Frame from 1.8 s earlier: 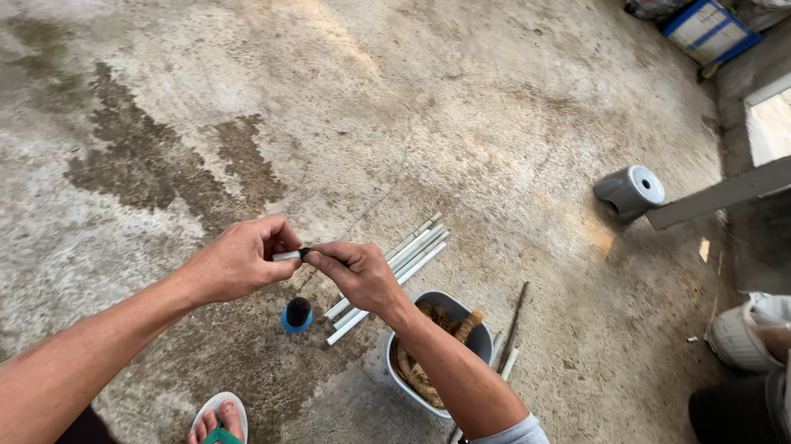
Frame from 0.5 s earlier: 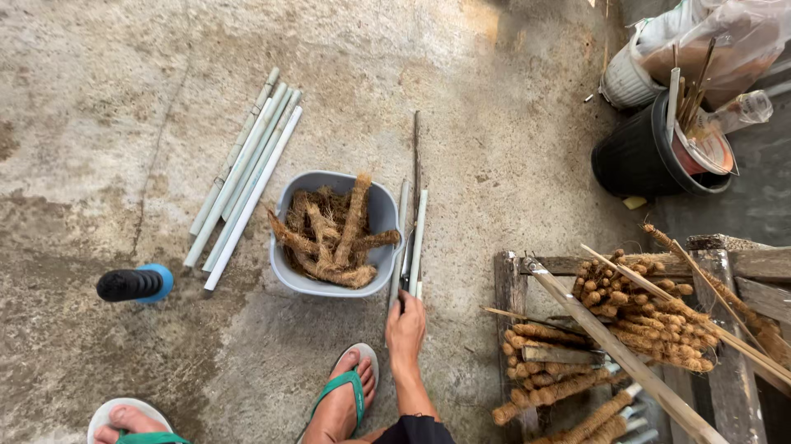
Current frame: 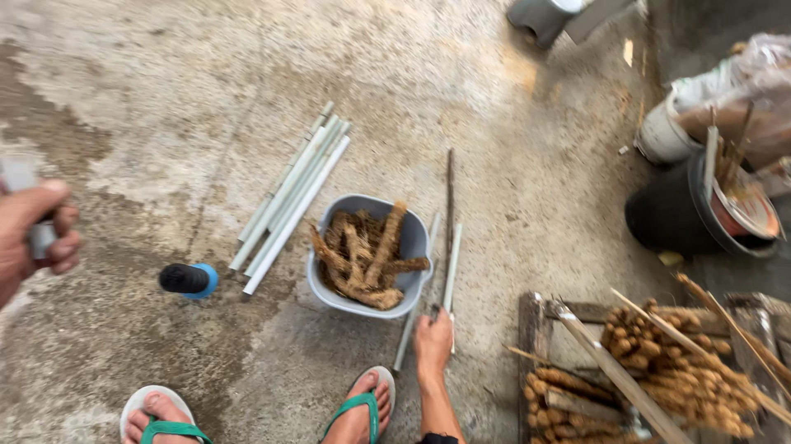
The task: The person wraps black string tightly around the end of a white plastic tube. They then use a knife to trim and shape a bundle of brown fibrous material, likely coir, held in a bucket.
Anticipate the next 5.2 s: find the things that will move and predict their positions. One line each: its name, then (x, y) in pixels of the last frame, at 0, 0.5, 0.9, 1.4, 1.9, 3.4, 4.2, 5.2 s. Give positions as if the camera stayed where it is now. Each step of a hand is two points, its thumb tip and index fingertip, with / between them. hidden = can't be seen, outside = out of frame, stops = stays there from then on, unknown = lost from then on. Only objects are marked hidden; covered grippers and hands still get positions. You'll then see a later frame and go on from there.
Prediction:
short white tube wrapped with black string: (31, 210) outside outside (67, 250) (145, 251) hidden (160, 193) (259, 308)
black-handled knife: (435, 306) (296, 298) (147, 278) (158, 227) (217, 220) (432, 328) hidden hidden
left hand: (79, 228)/(82, 245) (39, 209)/(52, 242) (69, 246)/(51, 287) (141, 230)/(133, 262) (179, 234)/(197, 255) (372, 379)/(391, 391) (179, 192)/(161, 211) (264, 304)/(264, 301)
right hand: (429, 315)/(435, 309) (313, 324)/(306, 317) (132, 288)/(130, 223) (183, 246)/(171, 200) (231, 242)/(231, 203) (423, 337)/(437, 328) (409, 292)/(405, 288) (391, 265)/(416, 249)

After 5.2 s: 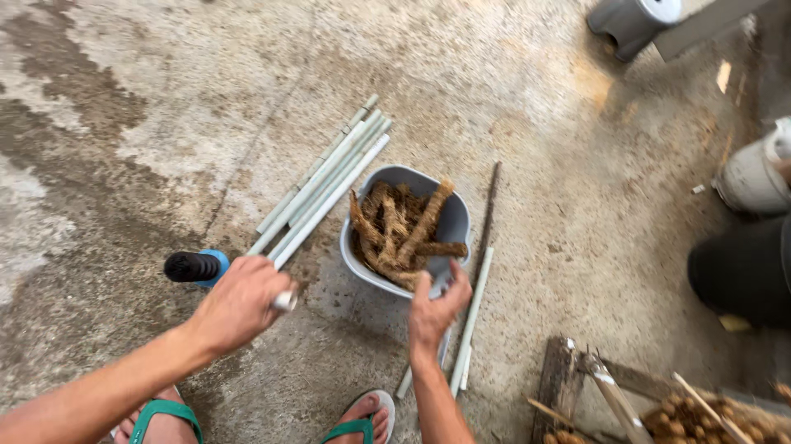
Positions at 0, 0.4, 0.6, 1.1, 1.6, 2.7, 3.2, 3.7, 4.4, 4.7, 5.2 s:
short white tube wrapped with black string: (279, 300) (176, 294) (92, 276) (233, 322) (340, 284) (346, 278) stops
black string spool with blue base: (196, 268) (196, 268) (196, 268) (196, 268) (196, 268) (144, 200) (140, 183) (176, 218) (188, 230) stops
left hand: (285, 296)/(286, 292) (182, 282)/(176, 283) (95, 265)/(97, 270) (223, 316)/(222, 339) (288, 277)/(298, 280) (116, 192)/(137, 195) (99, 179)/(136, 185) (158, 217)/(173, 194) (151, 217)/(180, 206) (154, 216)/(190, 213) (154, 214)/(179, 214)
right hand: (425, 275)/(455, 262) (399, 302)/(406, 293) (351, 294)/(352, 287) (265, 310)/(269, 289) (305, 274)/(309, 272) (202, 240)/(235, 156) (212, 258)/(209, 243) (244, 228)/(245, 226) (247, 233)/(248, 227) (245, 238)/(247, 231) (243, 252)/(244, 244)

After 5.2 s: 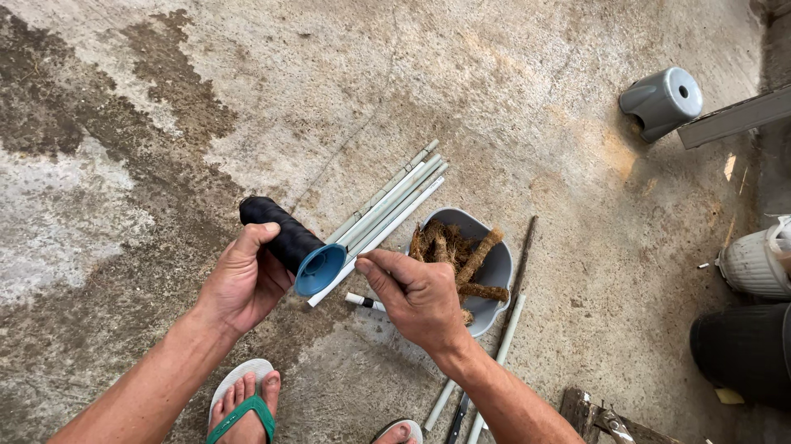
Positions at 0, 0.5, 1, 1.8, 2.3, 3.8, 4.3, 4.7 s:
black string spool with blue base: (292, 243) (268, 241) outside hidden hidden hidden hidden hidden
brown coir bundle: (475, 261) (475, 261) (475, 261) (475, 261) (475, 261) (553, 258) (457, 271) (433, 281)
left hand: (271, 226)/(288, 227) (262, 236)/(250, 218) outside (321, 288)/(314, 272) (449, 263)/(430, 252) (469, 260)/(471, 250) (495, 263)/(498, 259) (460, 268)/(461, 267)
right hand: (363, 270)/(360, 263) (328, 287)/(325, 274) (402, 305)/(412, 287) (505, 315)/(508, 331) (523, 300)/(540, 303) (628, 263)/(638, 257) (504, 264)/(504, 255) (473, 272)/(472, 265)

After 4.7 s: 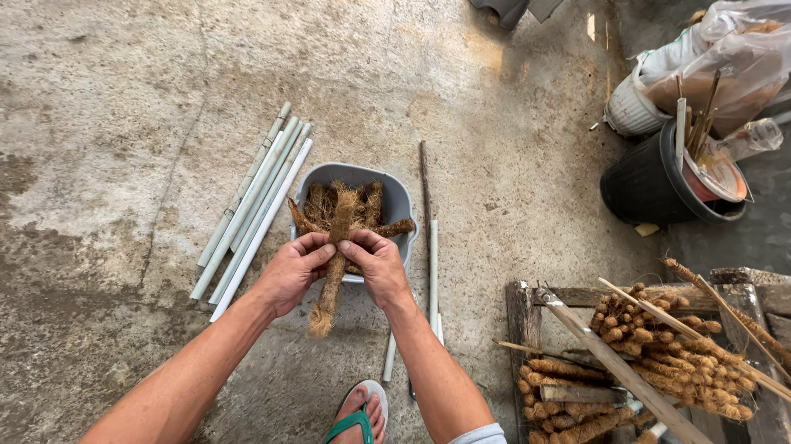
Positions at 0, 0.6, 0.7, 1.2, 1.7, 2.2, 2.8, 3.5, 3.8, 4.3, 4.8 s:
black-handled knife: (412, 388) (413, 351) (414, 346) (415, 317) (420, 324) (361, 286) (343, 282) (344, 284) (343, 285) (343, 287) (340, 280)
brown coir bundle: (335, 259) (332, 261) (324, 261) (316, 256) (325, 257) (330, 256) (324, 254) (327, 260) stops
left hand: (330, 247)/(334, 244) (329, 248)/(337, 234) (321, 246)/(331, 233) (307, 231)/(325, 238) (315, 232)/(326, 231) (316, 235)/(322, 227) (310, 233)/(315, 224) (312, 237)/(320, 234) stops
right hand: (344, 245)/(344, 237) (373, 242)/(374, 231) (408, 250)/(405, 246) (401, 341)/(412, 321) (421, 323)/(427, 310) (362, 321)/(367, 289) (344, 324)/(349, 291) (341, 322)/(348, 294) (339, 324)/(346, 297) (340, 323)/(347, 297) (341, 313)/(344, 288)

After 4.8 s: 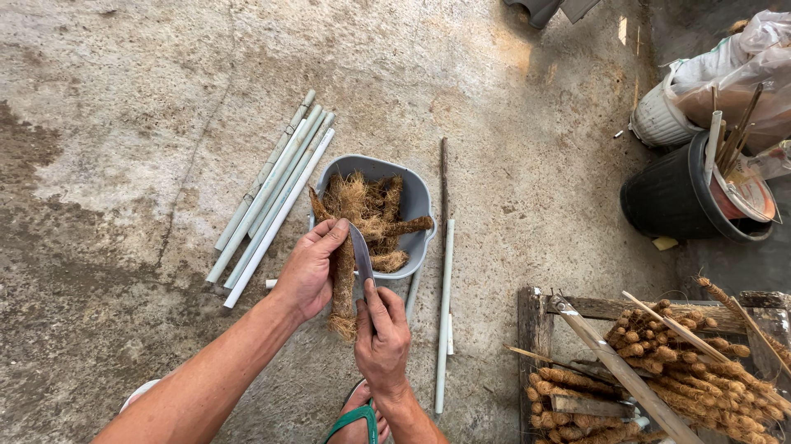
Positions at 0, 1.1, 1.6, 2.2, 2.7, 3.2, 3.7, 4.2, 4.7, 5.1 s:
black-handled knife: (365, 271) (358, 255) (366, 235) (419, 247) (412, 247) (403, 255) (407, 255) (410, 257) (403, 262) (399, 257)
brown coir bundle: (345, 254) (339, 253) (345, 283) (356, 260) stops
left hand: (340, 222)/(348, 226) (337, 216)/(342, 221) (356, 239)/(364, 245) (351, 234)/(367, 232) (351, 236)/(371, 238) (352, 235)/(372, 240) (352, 235)/(372, 236) (352, 240)/(365, 229) stops
right hand: (360, 305)/(366, 280) (353, 287)/(357, 261) (362, 268)/(363, 242) (386, 256)/(389, 240) (380, 251)/(379, 245) (376, 252)/(379, 241) (378, 252)/(378, 249) (381, 254)/(382, 251) (374, 263)/(377, 253) (374, 256)/(377, 253)

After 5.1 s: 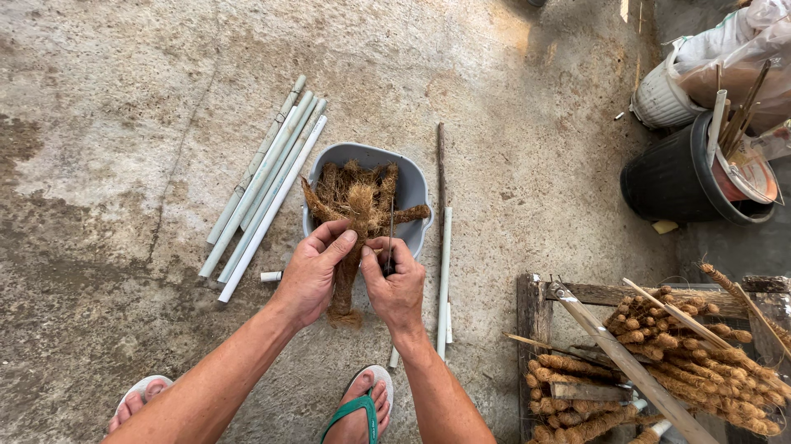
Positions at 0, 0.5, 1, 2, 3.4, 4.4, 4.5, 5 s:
black-handled knife: (391, 250) (387, 250) (387, 249) (405, 244) (451, 226) (455, 232) (422, 249) (358, 260)
brown coir bundle: (352, 253) (351, 252) (350, 252) (321, 268) (322, 243) (320, 230) (321, 225) (324, 211)
left hand: (347, 236)/(354, 223) (347, 234)/(350, 224) (348, 235)/(346, 225) (343, 230)/(342, 233) (330, 230)/(340, 221) (312, 219)/(339, 206) (313, 215)/(338, 200) (317, 206)/(337, 193)
right hand: (365, 249)/(369, 247) (366, 250)/(367, 240) (366, 250)/(368, 247) (393, 237)/(390, 238) (438, 219)/(435, 219) (445, 244)/(452, 224) (424, 261)/(406, 249) (361, 277)/(374, 247)

